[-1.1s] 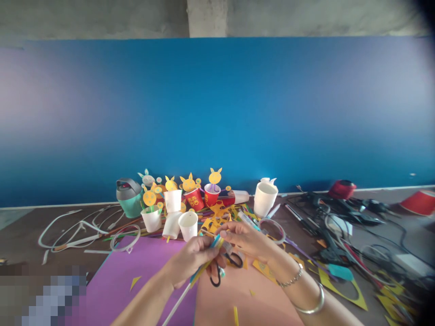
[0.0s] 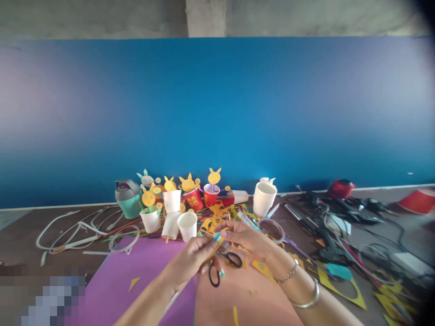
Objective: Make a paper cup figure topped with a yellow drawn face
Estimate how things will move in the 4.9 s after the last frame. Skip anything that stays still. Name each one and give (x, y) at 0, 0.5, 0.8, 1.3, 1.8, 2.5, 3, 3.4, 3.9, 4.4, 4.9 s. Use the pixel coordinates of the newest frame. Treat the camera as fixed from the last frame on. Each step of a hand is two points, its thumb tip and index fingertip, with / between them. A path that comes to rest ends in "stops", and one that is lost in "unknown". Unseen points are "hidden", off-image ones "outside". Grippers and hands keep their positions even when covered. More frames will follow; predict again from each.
white and blue straw with yellow paper face: (206, 257) (210, 253) (213, 257) (215, 264) (216, 265) (200, 239) (200, 238) (201, 235) (200, 233) (201, 231) (202, 235)
roll of clear tape: (226, 237) (220, 240) (218, 244) (213, 240) (214, 237) (213, 231) (215, 232) (216, 231) (217, 230) (216, 233) (216, 237)
left hand: (220, 240)/(221, 258) (224, 247)/(224, 263) (225, 254)/(225, 271) (224, 265)/(224, 282) (226, 266)/(223, 285) (216, 235)/(208, 253) (212, 232)/(208, 240) (209, 228)/(207, 236) (207, 228)/(206, 235) (207, 224)/(207, 234) (212, 233)/(208, 244)
right hand: (220, 233)/(217, 233) (220, 229)/(216, 234) (216, 241)/(214, 235) (212, 238)/(211, 233) (216, 230)/(215, 227) (214, 238)/(214, 221) (217, 237)/(214, 224) (217, 233)/(215, 226) (219, 233)/(216, 228) (221, 239)/(215, 229) (215, 237)/(211, 228)

